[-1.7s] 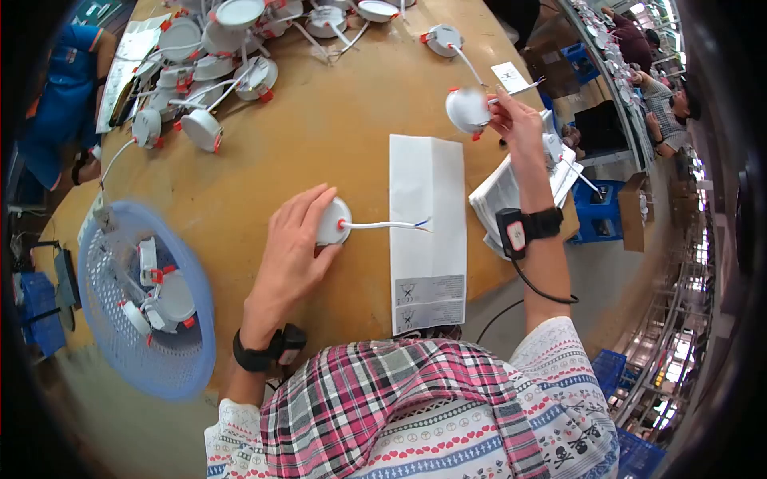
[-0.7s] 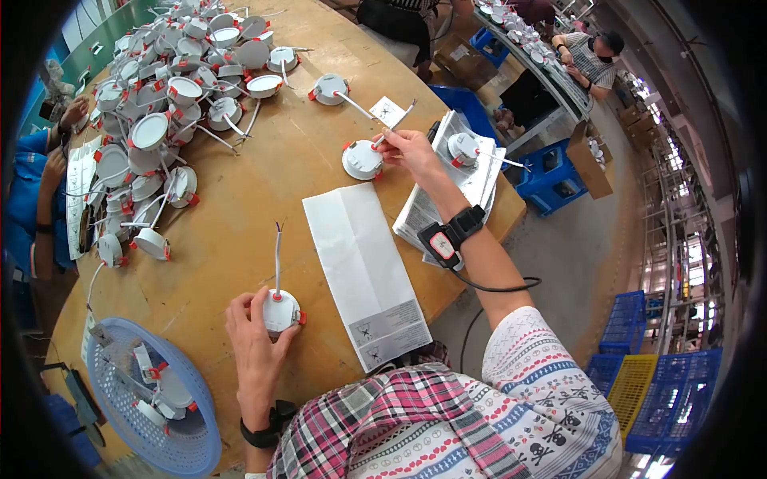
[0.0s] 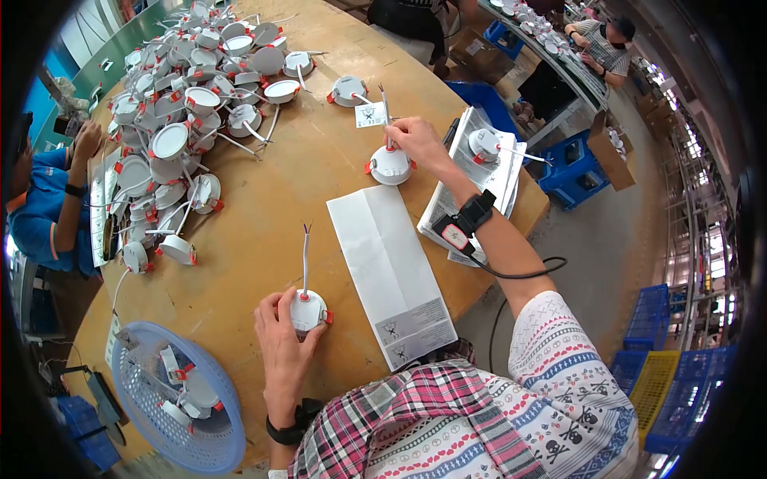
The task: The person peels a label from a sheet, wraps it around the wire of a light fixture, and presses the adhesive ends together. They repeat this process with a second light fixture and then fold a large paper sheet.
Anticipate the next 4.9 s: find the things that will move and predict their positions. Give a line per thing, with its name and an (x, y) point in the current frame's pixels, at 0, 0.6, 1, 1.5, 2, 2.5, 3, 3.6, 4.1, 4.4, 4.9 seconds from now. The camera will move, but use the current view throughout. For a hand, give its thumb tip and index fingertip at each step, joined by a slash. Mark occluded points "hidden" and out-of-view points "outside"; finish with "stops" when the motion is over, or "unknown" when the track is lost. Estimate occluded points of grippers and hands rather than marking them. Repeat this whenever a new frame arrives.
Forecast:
white round downlight with wire: (389, 165) (380, 158) (372, 156) stops
white round downlight with wire: (306, 310) (306, 311) (306, 312) (305, 314) (308, 326) (302, 312) (297, 305) (306, 318) (316, 335) (307, 342) (289, 319)
left hand: (320, 330)/(293, 293) (320, 330)/(293, 295) (323, 331)/(293, 298) (319, 330)/(286, 298) (326, 340)/(295, 304) (316, 328)/(287, 293) (313, 320)/(283, 287) (320, 333)/(289, 305) (336, 347)/(299, 315) (327, 352)/(291, 320) (305, 332)/(273, 306)
right hand: (389, 131)/(390, 144) (397, 126)/(391, 140) (399, 133)/(388, 143) (409, 151)/(405, 149) (292, 250)/(300, 279) (289, 240)/(287, 267) (296, 228)/(293, 253) (326, 199)/(312, 212) (299, 269)/(296, 289) (307, 266)/(302, 290) (302, 231)/(281, 241)

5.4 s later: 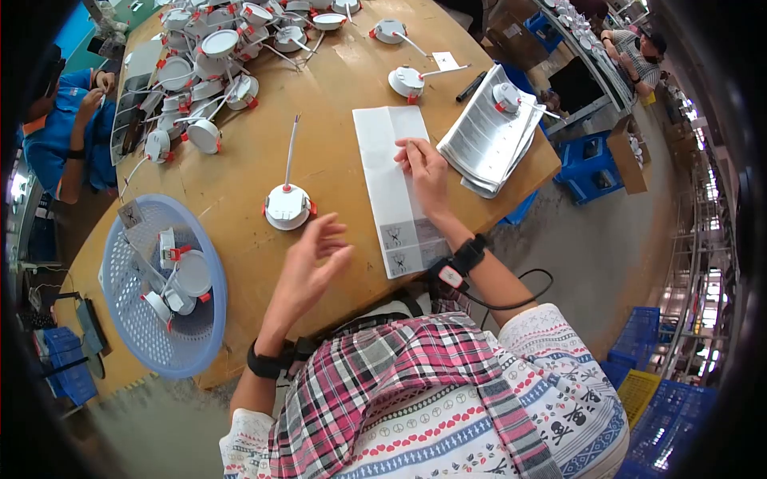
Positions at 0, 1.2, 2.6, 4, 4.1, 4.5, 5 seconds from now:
white round downlight with wire: (288, 207) (288, 207) (288, 207) (288, 207) (288, 207) (311, 214) (329, 219)
white label backing sheet: (401, 189) (356, 162) (358, 156) (390, 171) stops
silver printed label: (410, 232) (370, 201) (370, 207) (352, 171) (351, 164) (355, 160) (341, 181)
left hand: (347, 250)/(334, 216) (335, 186)/(343, 186) (341, 186)/(338, 175) (334, 168)/(334, 160) (336, 172)/(315, 160) (329, 219)/(279, 189) (314, 178)/(324, 176)
right hand: (410, 145)/(399, 145) (370, 193)/(368, 186) (363, 199)/(369, 188) (368, 160)/(366, 151) (371, 159)/(372, 158) (367, 149)/(364, 153) (353, 166)/(347, 167)

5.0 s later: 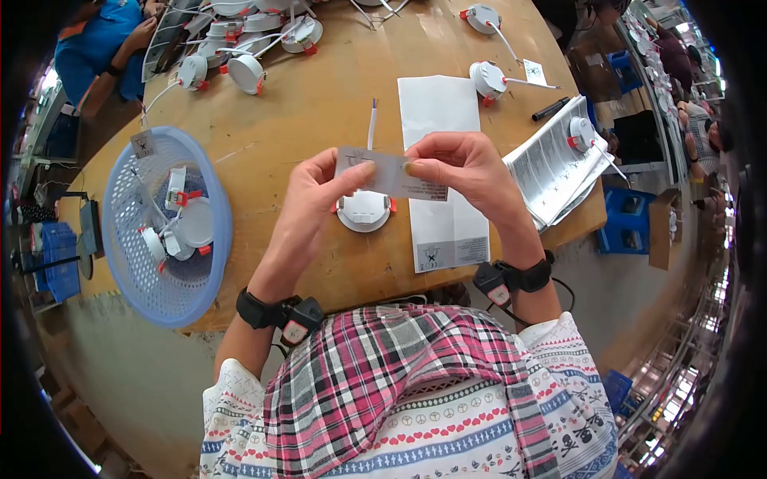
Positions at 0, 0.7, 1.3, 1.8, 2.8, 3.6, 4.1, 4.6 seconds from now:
silver printed label: (392, 175) (375, 143) (373, 142) (372, 143) (373, 142) (372, 143) (375, 137) (383, 132)
left hand: (363, 165)/(373, 162) (352, 133)/(357, 134) (349, 134)/(352, 134) (349, 133)/(353, 135) (350, 133)/(357, 132) (352, 133)/(359, 134) (357, 140)/(343, 129) (377, 201)/(339, 142)
right hand: (413, 168)/(405, 164) (394, 137)/(401, 117) (391, 138)/(400, 115) (392, 137)/(399, 114) (393, 136)/(394, 122) (396, 133)/(393, 130) (379, 128)/(386, 137) (391, 121)/(399, 133)

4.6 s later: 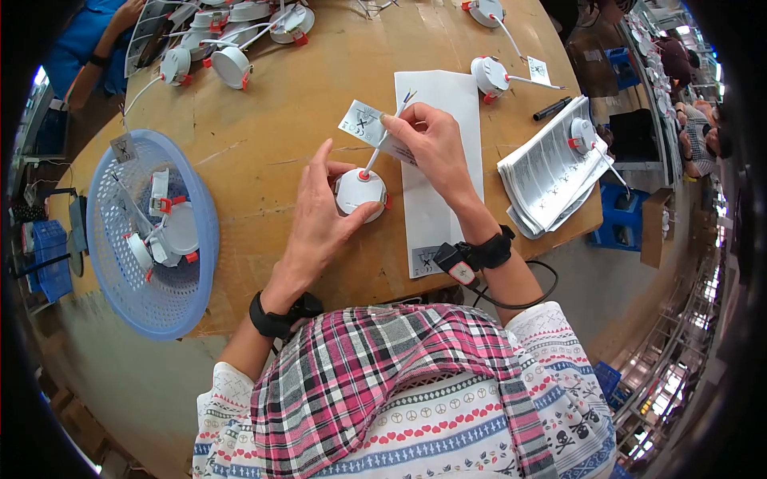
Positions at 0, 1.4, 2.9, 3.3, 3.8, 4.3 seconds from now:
white round downlight with wire: (360, 195) (364, 179) (384, 187) (384, 182) (386, 182) (391, 179)
silver printed label: (379, 132) (382, 122) (380, 139) (381, 124) (385, 122) (391, 119)
left hand: (371, 205)/(331, 142) (356, 175)/(358, 147) (377, 110)/(384, 112) (363, 108)/(371, 111) (361, 110)/(369, 109) (364, 108)/(375, 107)
right hand: (387, 120)/(396, 132) (396, 124)/(406, 119) (397, 148)/(401, 133) (404, 131)/(405, 112) (409, 125)/(407, 108) (412, 121)/(413, 104)

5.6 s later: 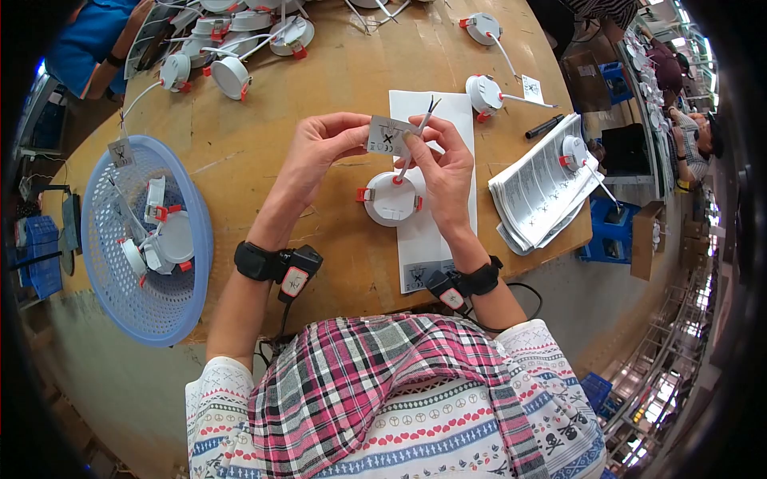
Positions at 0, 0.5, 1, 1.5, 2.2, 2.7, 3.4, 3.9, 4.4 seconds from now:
left hand: (366, 127)/(375, 125) (358, 123)/(376, 122) (378, 126)/(379, 128) (352, 110)/(369, 123) (381, 125)/(382, 137) (371, 124)/(378, 135) (380, 121)/(387, 126) (388, 125)/(394, 136) (391, 123)/(392, 135)
right hand: (411, 139)/(412, 122) (412, 138)/(415, 121) (414, 138)/(417, 120) (417, 135)/(416, 119) (424, 123)/(411, 120) (424, 122)/(412, 122) (427, 122)/(415, 121) (420, 124)/(410, 123) (412, 129)/(405, 141)

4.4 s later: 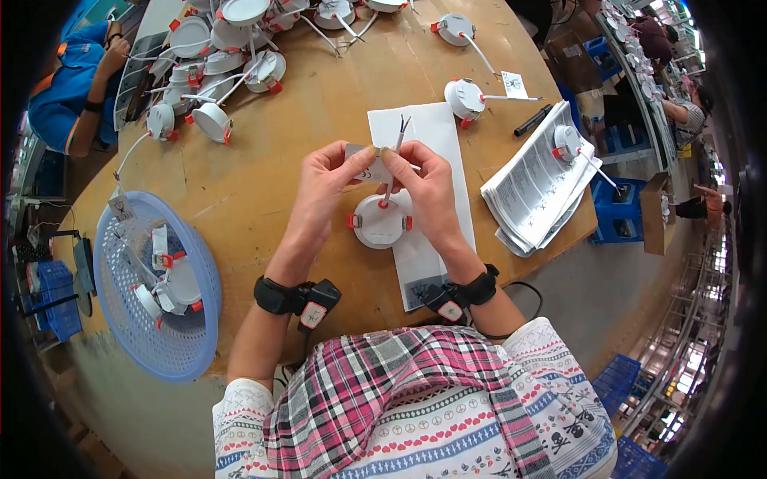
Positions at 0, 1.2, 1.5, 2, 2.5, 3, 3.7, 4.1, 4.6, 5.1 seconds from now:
white round downlight with wire: (379, 222) (373, 227) (372, 225) (371, 227) (371, 224) (367, 227) (366, 214) (363, 220) stops
silver printed label: (369, 164) (367, 163) (368, 163) (368, 163) (367, 160) (366, 163) (375, 146) (367, 154) stops
left hand: (367, 149)/(372, 160) (353, 149)/(361, 158) (355, 149)/(362, 159) (355, 150)/(363, 158) (371, 160)/(372, 162) (350, 153)/(363, 159) (373, 198)/(366, 178) (379, 173)/(382, 182) (377, 175)/(382, 170) (374, 174)/(381, 170)
right hand: (389, 152)/(385, 165) (382, 152)/(379, 169) (387, 146)/(384, 167) (383, 151)/(376, 155) (382, 142)/(378, 156) (379, 148)/(379, 162) (385, 142)/(380, 159) (397, 130)/(379, 147) (397, 130)/(374, 150) (395, 131)/(369, 151)

